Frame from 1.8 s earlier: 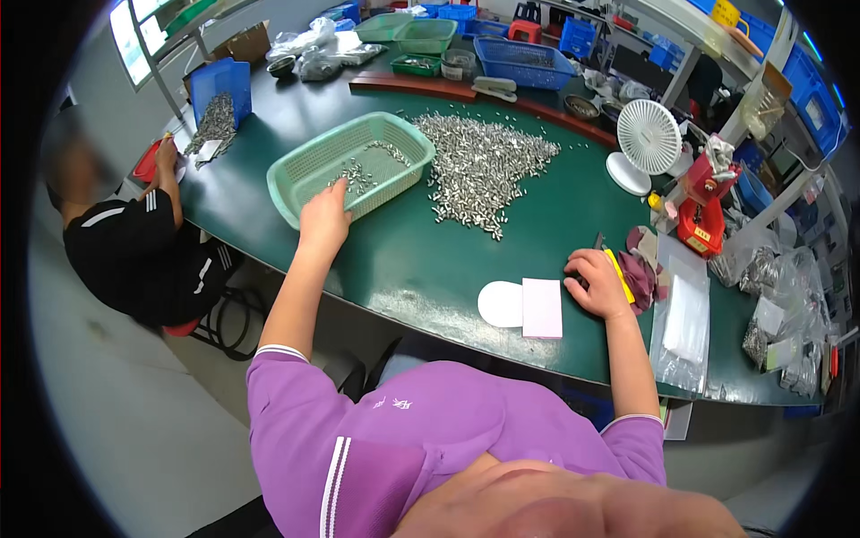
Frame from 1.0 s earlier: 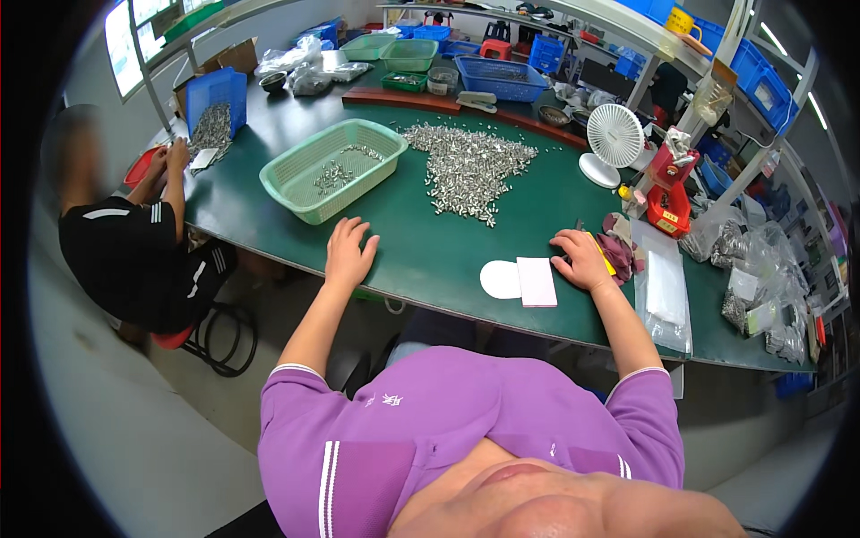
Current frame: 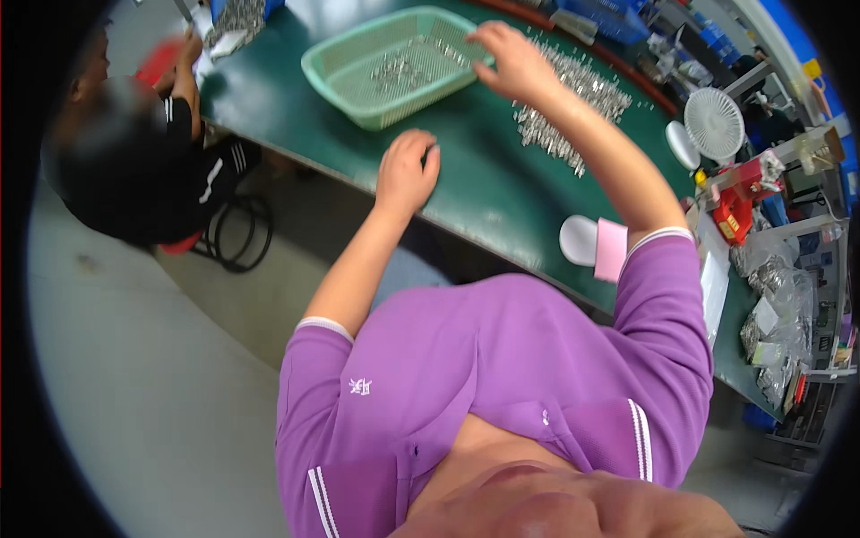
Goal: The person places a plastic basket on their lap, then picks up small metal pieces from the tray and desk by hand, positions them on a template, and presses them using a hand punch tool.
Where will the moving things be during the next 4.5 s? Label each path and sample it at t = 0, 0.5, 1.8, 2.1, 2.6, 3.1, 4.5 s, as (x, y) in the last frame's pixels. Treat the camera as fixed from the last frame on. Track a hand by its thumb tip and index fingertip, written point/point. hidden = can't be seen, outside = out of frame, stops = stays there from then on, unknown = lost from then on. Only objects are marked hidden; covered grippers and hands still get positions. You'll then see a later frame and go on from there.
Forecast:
left hand: (435, 149)/(431, 141) (408, 133)/(416, 127) (330, 131)/(318, 110) (329, 131)/(316, 111) (326, 132)/(317, 113) (327, 126)/(319, 108) (181, 295)/(183, 290)
right hand: (478, 63)/(473, 38) (453, 127)/(446, 100) unknown

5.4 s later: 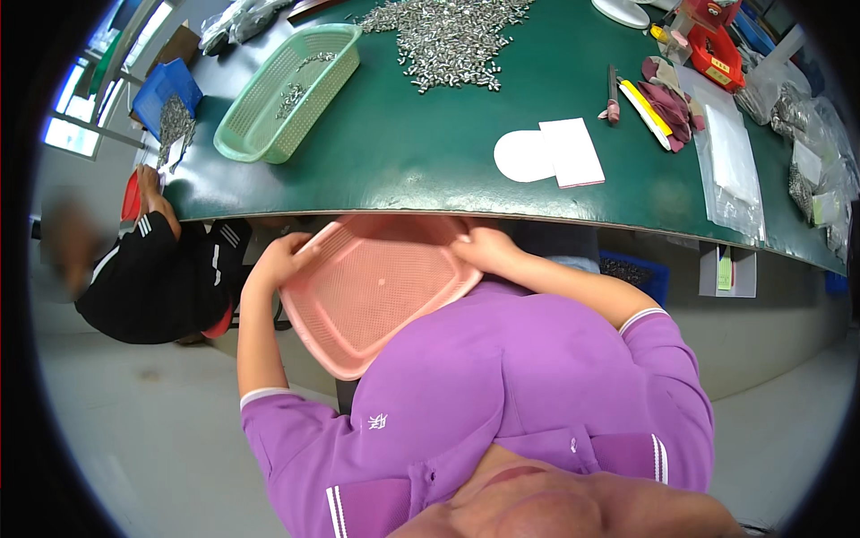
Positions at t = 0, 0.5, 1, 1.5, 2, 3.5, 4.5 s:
pink plastic basket: (380, 285) (479, 254) (495, 252) (515, 250) stops
pink rectangular paper pad: (572, 152) (572, 152) (572, 152) (564, 150) (541, 140) (547, 157) (547, 157)
metal hand punch with pink wrapping: (613, 95) (613, 95) (613, 95) (613, 95) (613, 95) (548, 89) (569, 108)
left hand: (317, 249)/(309, 240) (399, 239)/(393, 222) (406, 225)/(404, 227) (394, 266)/(406, 253) (488, 203)/(502, 170) (505, 178)/(504, 167) (501, 181)/(504, 169)
right hand: (452, 248)/(461, 232) (565, 243)/(574, 246) (579, 251)/(593, 244) (565, 189)/(560, 149) (535, 196)/(532, 154) (540, 79)/(532, 80) (581, 62)/(567, 144)

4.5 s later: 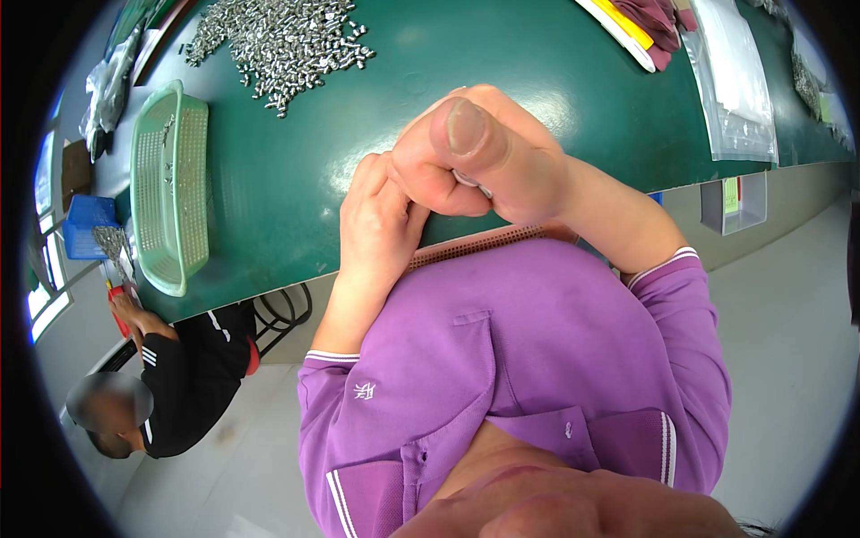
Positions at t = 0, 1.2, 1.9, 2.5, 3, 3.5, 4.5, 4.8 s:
light green plastic basket: (169, 186) (169, 186) (169, 186) (175, 193) (195, 200) stops
metal hand punch with pink wrapping: (469, 180) (473, 144) (457, 157) (458, 164) (467, 147) (473, 166) (488, 192) (479, 194)
left hand: (427, 188)/(424, 177) (389, 168)/(389, 149) (235, 148)/(224, 148) (199, 203)/(189, 194) (328, 98)/(318, 86) (429, 180)/(421, 169) (436, 193)/(426, 179) (439, 191)/(428, 180)
right hand: (460, 101)/(489, 199) (478, 27)/(504, 143) (463, 55)/(495, 148) (402, 128)/(433, 155) (425, 86)/(450, 144) (423, 94)/(473, 154) (436, 110)/(475, 187) (413, 126)/(461, 188)

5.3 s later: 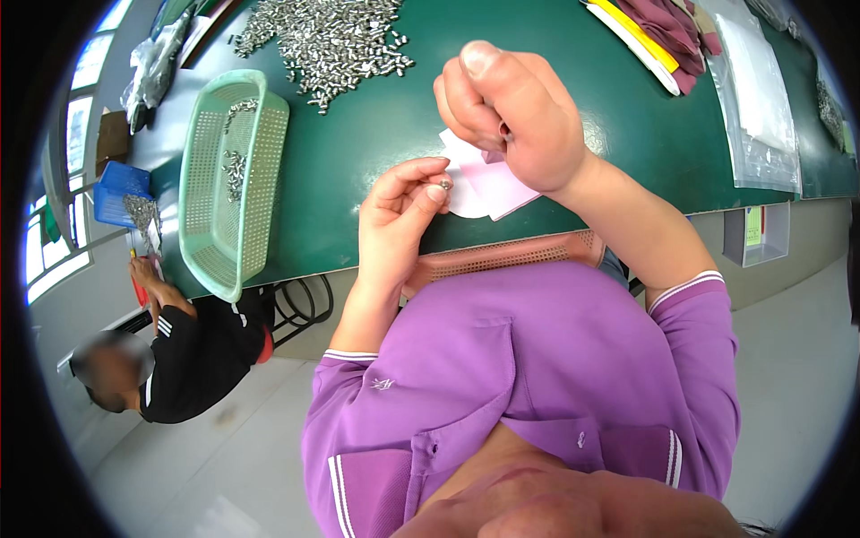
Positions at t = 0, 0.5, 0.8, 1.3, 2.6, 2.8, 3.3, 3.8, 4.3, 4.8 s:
metal hand punch with pink wrapping: (500, 141) (496, 142) (498, 143) (502, 138) (499, 177) (498, 177) (500, 148) stops
small metal piece: (445, 186) (425, 180) hidden hidden hidden hidden hidden hidden hidden hidden
small metal piece: hidden hidden hidden hidden hidden hidden (451, 175) (396, 159) hidden hidden
left hand: (441, 188)/(441, 177) (415, 183)/(422, 167) (216, 179)/(212, 166) (344, 95)/(344, 84) (459, 198)/(460, 171) (456, 199)/(459, 170) (451, 185)/(446, 176) (379, 163)/(387, 152) (259, 132)/(249, 120) (354, 98)/(343, 100)
right hand: (477, 41)/(503, 129) (477, 42)/(500, 131) (486, 39)/(506, 129) (484, 37)/(506, 125) (437, 98)/(488, 170) (435, 104)/(489, 172) (460, 61)/(501, 143) (480, 45)/(505, 135) (481, 41)/(507, 131) (467, 56)/(500, 136)

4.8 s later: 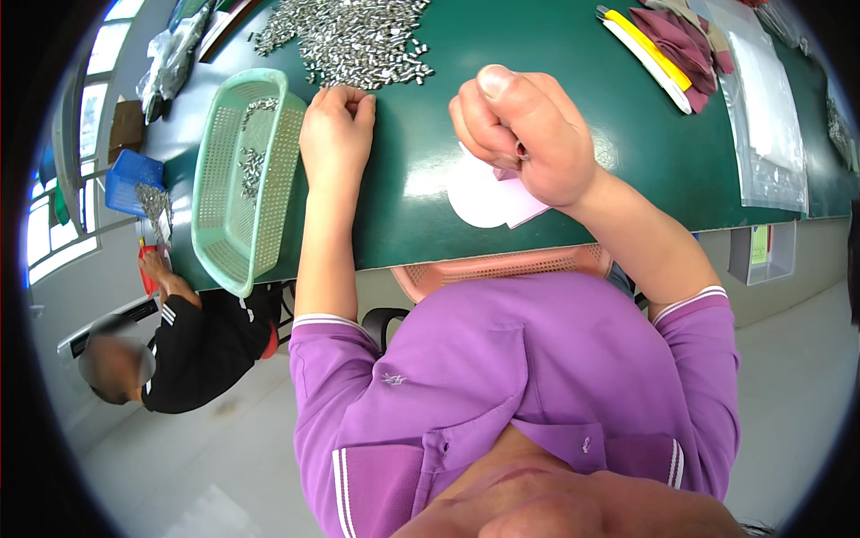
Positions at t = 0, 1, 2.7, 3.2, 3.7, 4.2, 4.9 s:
metal hand punch with pink wrapping: (516, 159) (506, 178) (516, 152) (517, 154) (516, 155) (516, 169) (490, 176)
small metal piece: hidden hidden hidden hidden (489, 191) (486, 188) (457, 175)
left hand: (374, 101)/(363, 103) (480, 199)/(472, 186) (239, 146)/(231, 133) (376, 95)/(367, 92) (478, 195)/(476, 187) (473, 192)/(461, 173) (472, 187)/(462, 163)
right hand: (490, 70)/(517, 148) (468, 95)/(505, 175) (500, 61)/(518, 138) (491, 68)/(515, 140) (485, 68)/(516, 149) (479, 85)/(513, 163) (452, 97)/(489, 172)

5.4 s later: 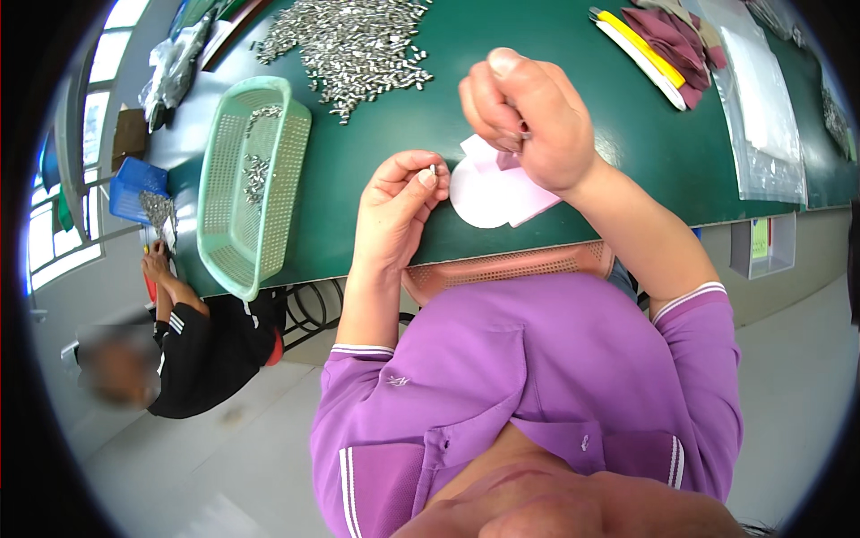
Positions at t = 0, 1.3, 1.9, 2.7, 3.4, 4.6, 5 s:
small metal piece: (434, 169) (274, 159) hidden hidden hidden hidden hidden
small metal piece: hidden hidden hidden (449, 169) (482, 184) (461, 176) (418, 168)
left hand: (431, 174)/(434, 159) (269, 172)/(270, 153) (313, 126)/(305, 118) (442, 171)/(441, 157) (470, 190)/(465, 181) (456, 183)/(457, 163) (405, 170)/(407, 156)
right hand: (505, 50)/(522, 129) (511, 55)/(529, 132) (507, 54)/(526, 130) (494, 54)/(515, 132) (470, 78)/(510, 150) (506, 41)/(524, 123) (504, 44)/(518, 124)

